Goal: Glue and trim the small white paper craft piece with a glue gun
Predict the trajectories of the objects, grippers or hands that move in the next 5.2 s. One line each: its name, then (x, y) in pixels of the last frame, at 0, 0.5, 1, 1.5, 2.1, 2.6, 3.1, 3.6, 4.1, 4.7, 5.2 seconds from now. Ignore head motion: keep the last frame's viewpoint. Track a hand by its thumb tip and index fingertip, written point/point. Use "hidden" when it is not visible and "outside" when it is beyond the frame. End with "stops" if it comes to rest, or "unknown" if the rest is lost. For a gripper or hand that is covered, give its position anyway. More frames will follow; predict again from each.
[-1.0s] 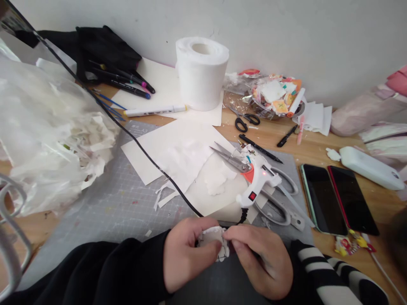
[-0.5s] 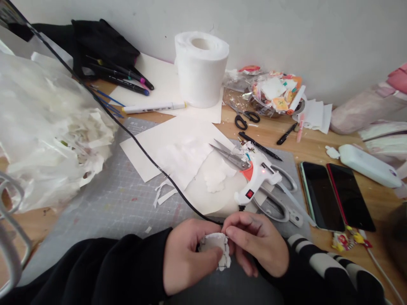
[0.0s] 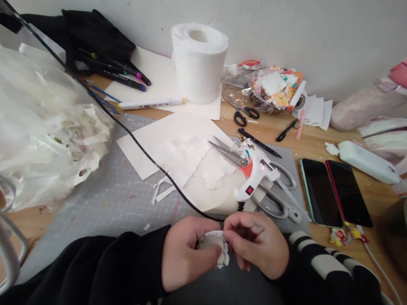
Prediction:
small white paper craft piece: (215, 247) (213, 237) (213, 239) (213, 238) stops
left hand: (220, 247)/(224, 259) (222, 235)/(218, 250) (221, 239)/(215, 252) stops
right hand: (219, 238)/(224, 245) (226, 224)/(225, 234) (222, 233)/(223, 238) (220, 234)/(223, 239) (221, 233)/(223, 239) (220, 232)/(223, 237) (219, 236)/(222, 237) (221, 238)/(221, 241) (223, 239)/(221, 242) (220, 240)/(220, 242) (220, 240)/(223, 241)

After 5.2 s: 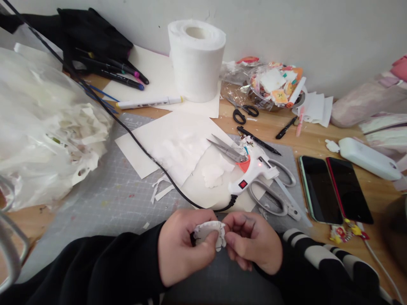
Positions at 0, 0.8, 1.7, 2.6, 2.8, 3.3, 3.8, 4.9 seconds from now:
small white paper craft piece: (211, 234) (209, 230) (209, 225) (212, 236) (212, 237) (213, 238) (209, 231) (210, 233)
left hand: (218, 234)/(212, 250) (219, 235)/(212, 244) (218, 228)/(209, 240) (217, 242)/(213, 247) (217, 244)/(213, 249) (216, 245)/(212, 251) (219, 237)/(211, 246) (220, 237)/(214, 247)
right hand: (219, 238)/(222, 239) (227, 219)/(223, 226) (235, 216)/(241, 233) (221, 242)/(223, 238) (222, 245)/(223, 241) (224, 243)/(224, 240) (224, 238)/(224, 238) (225, 240)/(224, 238)

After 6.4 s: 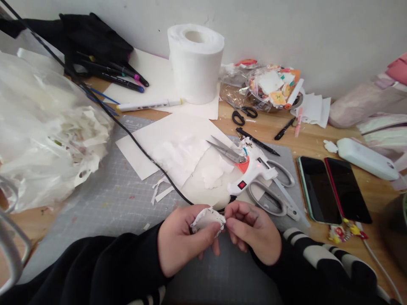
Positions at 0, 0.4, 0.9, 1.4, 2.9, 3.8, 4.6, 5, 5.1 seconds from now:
small white paper craft piece: (208, 221) (208, 224) (207, 224) (210, 222) (211, 221) (211, 222) (212, 228) stops
left hand: (225, 224)/(219, 238) (224, 225)/(218, 241) (224, 227)/(217, 241) (227, 222)/(224, 237) (225, 224)/(221, 233) (224, 227)/(220, 234) (228, 229)/(228, 242) (230, 230)/(231, 246) (229, 230)/(230, 243)
right hand: (223, 221)/(225, 223) (224, 231)/(221, 233) (223, 230)/(222, 231) (225, 223)/(224, 225) (222, 230)/(221, 230) (223, 229)/(222, 230) (223, 228)/(225, 228) stops

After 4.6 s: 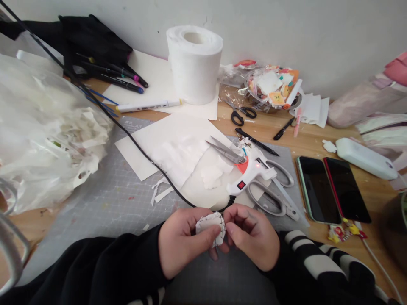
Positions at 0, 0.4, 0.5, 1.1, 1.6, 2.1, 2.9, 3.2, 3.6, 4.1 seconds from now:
small white paper craft piece: (211, 228) (212, 230) (212, 229) (212, 222) (216, 235) (222, 258) (223, 262) (210, 226) (202, 212) (198, 206)
white hot glue gun: (252, 167) (252, 167) (252, 167) (252, 167) (256, 166) (253, 158) (216, 130) (226, 136) stops
large gray scissors: (257, 178) (257, 178) (257, 178) (257, 178) (257, 178) (257, 178) (257, 178) (246, 164) (247, 174) (253, 179)
left hand: (228, 229)/(228, 242) (229, 231)/(231, 246) (228, 230)/(230, 243) (230, 220)/(219, 231) (238, 239)/(224, 246) (239, 261)/(227, 272) (236, 267)/(230, 278) (227, 228)/(218, 236) (220, 210)/(212, 219) (215, 202)/(206, 211)
right hand: (222, 228)/(224, 228) (222, 228)/(225, 230) (222, 227)/(225, 231) (258, 191)/(259, 201) (239, 202)/(232, 185) (222, 192)/(220, 170) (208, 174)/(201, 155) (250, 180)/(241, 162) (262, 195)/(265, 172) (266, 206)/(266, 193)

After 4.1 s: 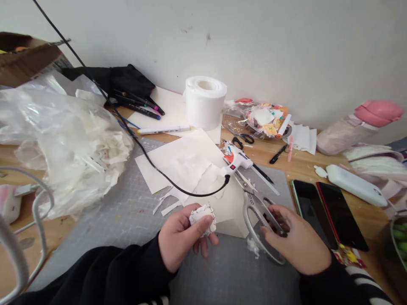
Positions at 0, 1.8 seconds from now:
small white paper craft piece: (203, 219) (180, 204)
large gray scissors: (251, 198) (228, 234)
left hand: (218, 216)/(210, 226) (193, 197)/(188, 210)
right hand: (263, 225)/(263, 213) (267, 296)/(219, 257)

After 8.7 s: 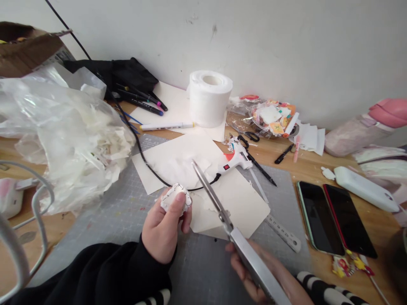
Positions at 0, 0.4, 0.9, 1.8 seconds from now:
small white paper craft piece: (176, 199) (199, 211) (217, 244) (220, 255)
large gray scissors: (233, 235) (244, 203) (241, 202) (241, 202)
left hand: (186, 191)/(187, 210) (211, 206)/(211, 220) (232, 241)/(228, 258) (231, 255)/(225, 272)

